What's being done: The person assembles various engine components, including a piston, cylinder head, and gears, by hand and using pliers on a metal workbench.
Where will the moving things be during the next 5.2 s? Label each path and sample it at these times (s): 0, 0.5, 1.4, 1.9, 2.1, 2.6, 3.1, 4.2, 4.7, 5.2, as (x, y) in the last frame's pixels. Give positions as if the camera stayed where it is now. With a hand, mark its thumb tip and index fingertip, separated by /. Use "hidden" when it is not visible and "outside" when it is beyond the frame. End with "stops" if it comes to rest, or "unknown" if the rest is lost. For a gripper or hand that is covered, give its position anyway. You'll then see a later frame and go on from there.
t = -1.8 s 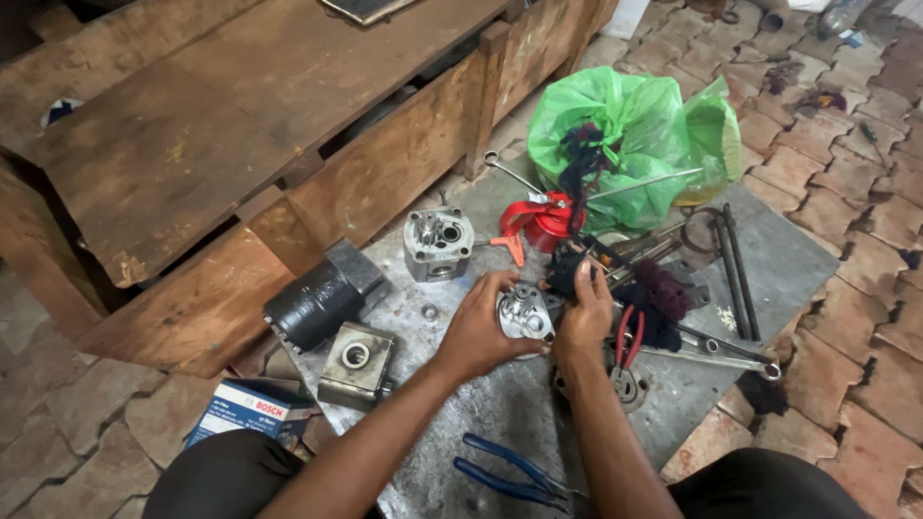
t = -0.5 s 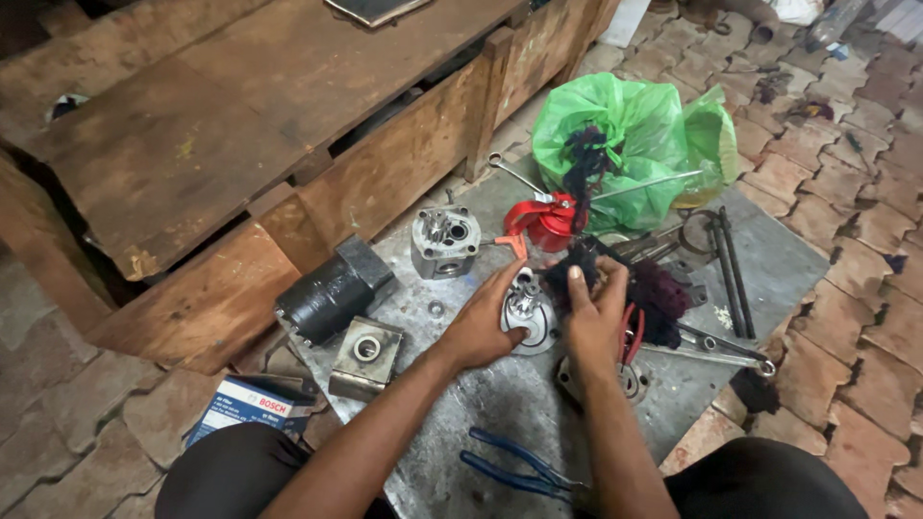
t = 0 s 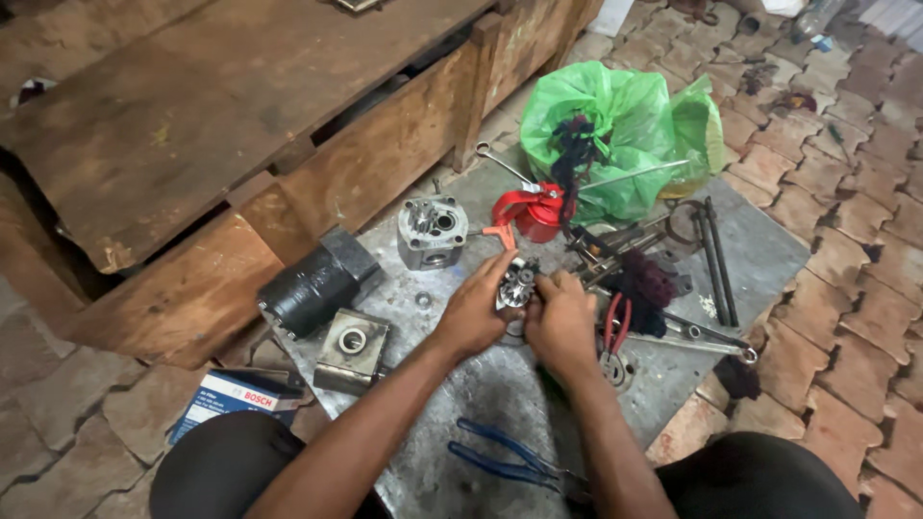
dark blue cleaning rag: (537, 296) (530, 325) (560, 273) (515, 272) (517, 277) (530, 291) (522, 292) (527, 299) (521, 295) (521, 291)
pump flange with gear shafts: (515, 293) (510, 293) (518, 304) (516, 313) (522, 309) (527, 288) (524, 317) (528, 316) (530, 311) (525, 316)
left hand: (517, 314)/(511, 248) (515, 307)/(507, 246) (523, 316)/(508, 245) (521, 294)/(514, 254) (509, 293)/(519, 269) (528, 343)/(529, 328) (516, 308)/(510, 300) (527, 308)/(513, 301) (520, 326)/(525, 316) (514, 307)/(519, 268)
right hand: (535, 300)/(533, 285) (539, 324)/(550, 324) (573, 278)/(578, 262) (541, 275)/(525, 250) (536, 276)/(522, 252) (547, 271)/(531, 249) (539, 268)/(525, 245) (541, 278)/(522, 261) (538, 278)/(525, 242) (538, 280)/(523, 250)

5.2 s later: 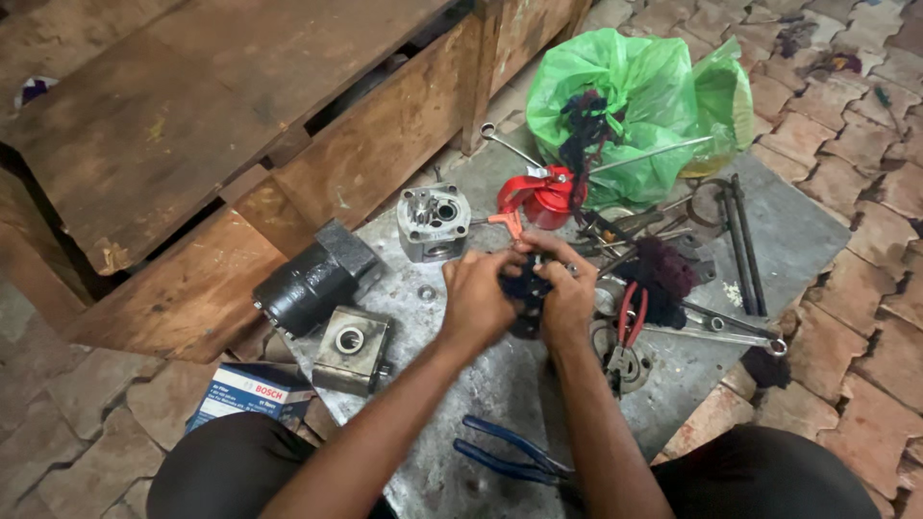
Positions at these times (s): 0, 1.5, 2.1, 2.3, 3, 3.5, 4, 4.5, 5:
dark blue cleaning rag: (525, 284) (544, 245) (586, 290) (557, 308) (560, 307) (574, 300) (599, 304) (586, 263) (565, 333)
pump flange with gear shafts: (529, 310) (537, 306) (548, 291) (546, 284) (550, 289) (545, 285) (549, 289) stops
left hand: (518, 300)/(522, 259) (524, 276)/(526, 222) (545, 336)/(533, 231) (544, 318)/(523, 224) (544, 324)/(540, 253) (548, 307)/(544, 256) (539, 305)/(540, 261) (560, 319)/(542, 245) (544, 316)/(539, 255)
right hand: (543, 272)/(527, 240) (553, 259)/(551, 244) (566, 291)/(581, 276) (543, 312)/(555, 309) (557, 326)/(571, 320) (561, 298)/(570, 280) (605, 288)/(597, 293) (577, 269)/(577, 248) (564, 333)/(569, 329)

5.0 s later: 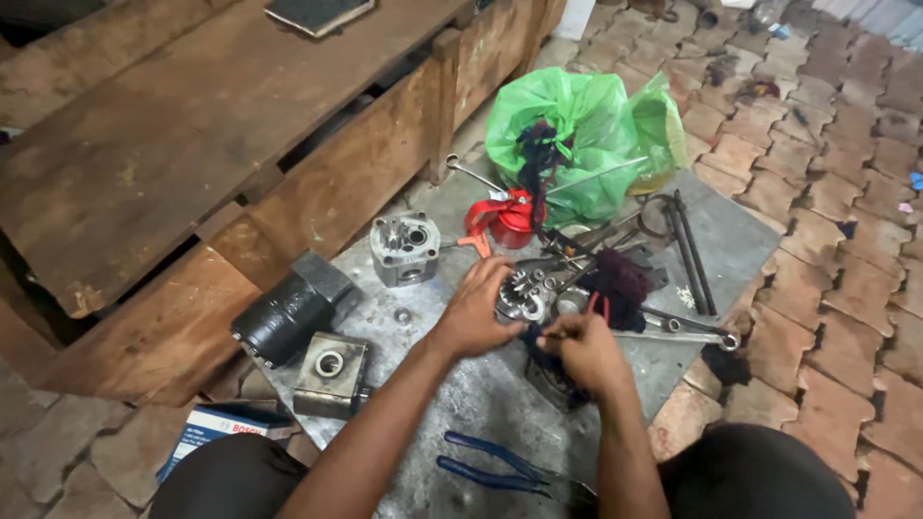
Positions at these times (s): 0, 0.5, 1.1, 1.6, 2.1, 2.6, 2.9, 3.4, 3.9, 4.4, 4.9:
dark blue cleaning rag: (541, 342) (554, 316) (529, 320) (525, 316) (530, 318) (592, 334) (603, 308) (626, 258) (654, 194) (693, 166) (680, 173)
left hand: (520, 326)/(511, 270) (505, 314)/(508, 267) (505, 312)/(509, 264) (506, 314)/(507, 265) (505, 312)/(509, 265) (510, 294)/(511, 248) (559, 326)/(582, 334) (455, 264)/(564, 316) (329, 184)/(333, 160) (409, 258)/(401, 197) (405, 249)/(400, 214)
right hand: (540, 342)/(544, 338) (554, 314)/(566, 316) (521, 321)/(530, 312) (522, 318)/(534, 303) (524, 322)/(529, 325) (595, 320)/(602, 320) (546, 402)/(593, 342) (563, 213)/(557, 244) (671, 179)/(668, 158) (706, 127)/(706, 114) (693, 139)/(689, 125)

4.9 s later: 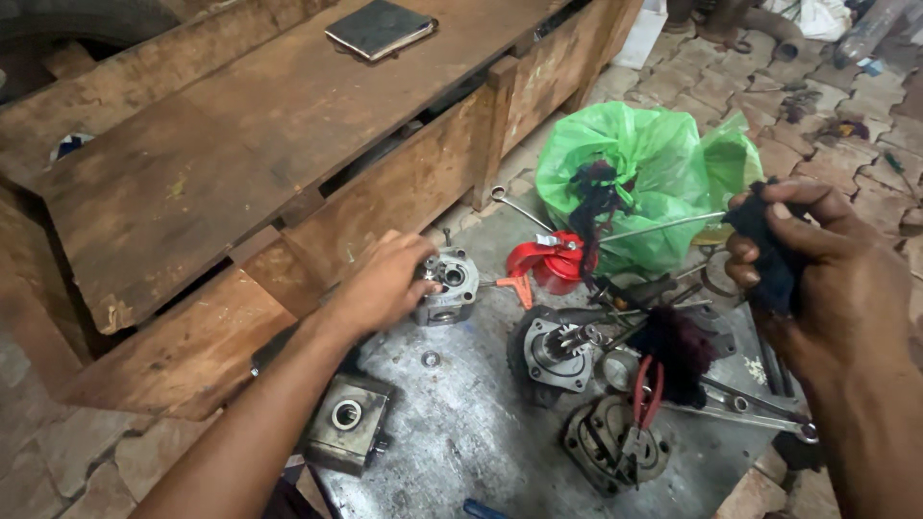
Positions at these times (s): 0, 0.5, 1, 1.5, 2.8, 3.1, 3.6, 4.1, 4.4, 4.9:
dark blue cleaning rag: (764, 248) (769, 254) (764, 255) (682, 246) (679, 259) (582, 345) (662, 418) stops
pump flange with gear shafts: (555, 353) (555, 353) (555, 353) (555, 353) (555, 353) (555, 353) (555, 353) (551, 363) (541, 365) (512, 379)
pair of steel gear shafts: (434, 270) (431, 268) (431, 252) (478, 244) (527, 322) (509, 326) (499, 293) (475, 285) (466, 282) (466, 281)
left hand: (438, 291)/(436, 253) (436, 293)/(433, 249) (443, 279)/(441, 244) (483, 256)/(482, 230) (528, 299)/(535, 316) (530, 307)/(534, 312) (486, 278)/(499, 301) (496, 297)/(476, 275) (488, 295)/(470, 274) (487, 293)/(470, 276)
right hand: (782, 210)/(779, 192) (789, 209)/(780, 192) (778, 212)/(776, 197) (679, 253)/(668, 209) (666, 243)/(671, 230) (554, 348)/(565, 320) (693, 292)/(685, 282) (572, 353)/(589, 330) (539, 333)/(582, 348) (562, 372)/(536, 356)

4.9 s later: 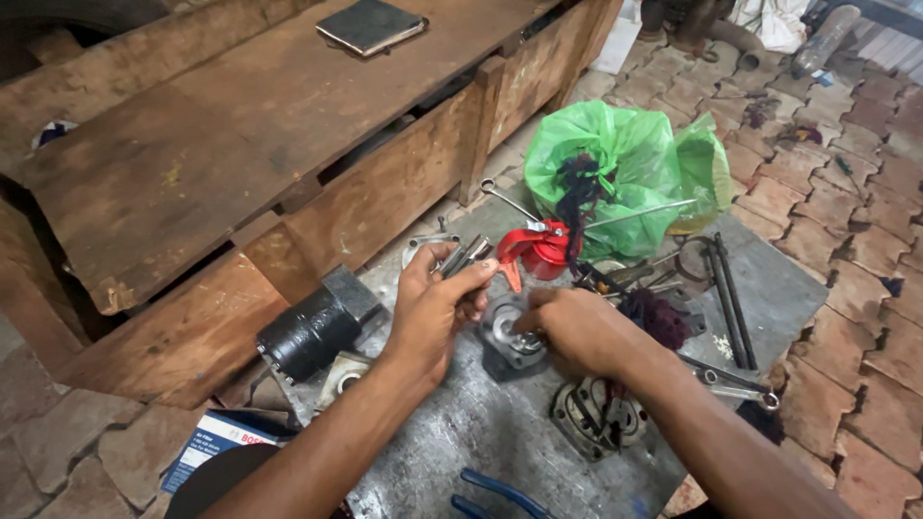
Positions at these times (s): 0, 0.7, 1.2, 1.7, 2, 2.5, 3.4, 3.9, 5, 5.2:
pump flange with gear shafts: (515, 334) (527, 343) (534, 344) (477, 349) stops
pair of steel gear shafts: (464, 258) (494, 275) (516, 274) (524, 268) (518, 267) (467, 260) (473, 261) (497, 281) (385, 203) (428, 208)
round steel ring: hidden hidden hidden hidden (566, 365) (527, 374) (514, 388) (504, 395) (495, 394) (495, 394)
left hand: (487, 265)/(469, 252) (525, 283)/(512, 271) (545, 276)/(529, 266) (553, 271)/(541, 268) (548, 270)/(538, 272) (494, 257)/(484, 262) (501, 264)/(492, 268) (524, 291)/(515, 286) (404, 187)/(410, 203) (433, 196)/(440, 204)
right hand: (552, 346)/(528, 332) (564, 317)/(541, 300) (538, 319)/(545, 317) (599, 335)/(600, 334) (570, 337)/(570, 323) (531, 365)/(528, 332) (496, 412)/(518, 370) (508, 419)/(522, 356) unknown

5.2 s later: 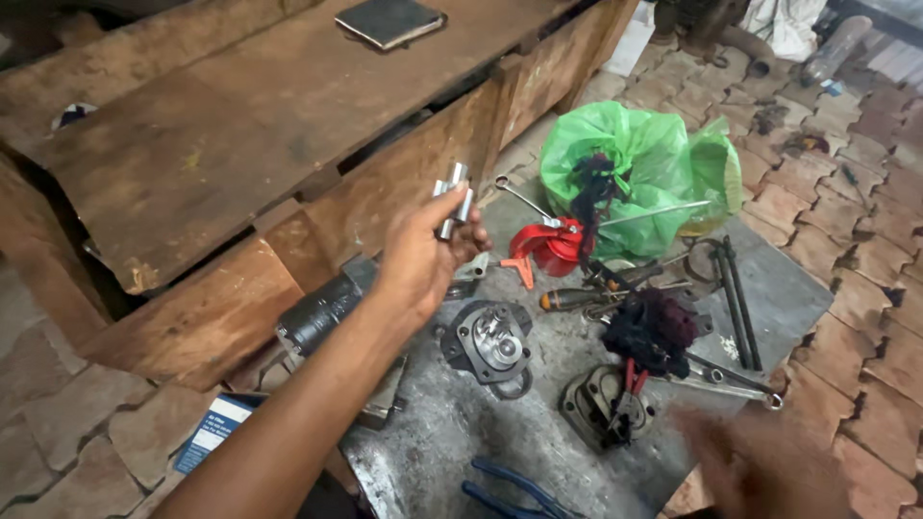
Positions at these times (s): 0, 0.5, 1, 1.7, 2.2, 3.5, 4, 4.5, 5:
pair of steel gear shafts: (453, 200) (463, 205) (461, 206) (470, 217) (471, 220) (474, 226) (461, 218) (462, 214) (450, 212)
red oil can: (555, 247) (555, 247) (555, 247) (548, 240) (545, 237) (571, 270) (619, 249) (542, 289) (544, 285)
dark stringy cotton waste: (591, 189) (594, 189) (622, 186) stops
left hand: (459, 189)/(464, 198) (476, 223)/(472, 192) (478, 222)/(473, 191) (488, 227)/(478, 204) (486, 226)/(479, 206) (502, 231)/(492, 220) (496, 221)/(487, 208) (505, 218)/(500, 202) (497, 212)/(489, 208)
right hand: (705, 400)/(720, 354) (586, 223)/(612, 204) (742, 181)/(758, 164) (556, 238)/(570, 220) (571, 221)/(570, 206) (592, 232)/(575, 249) (653, 270)/(656, 283) (593, 328)/(589, 316) (610, 290)/(618, 242)

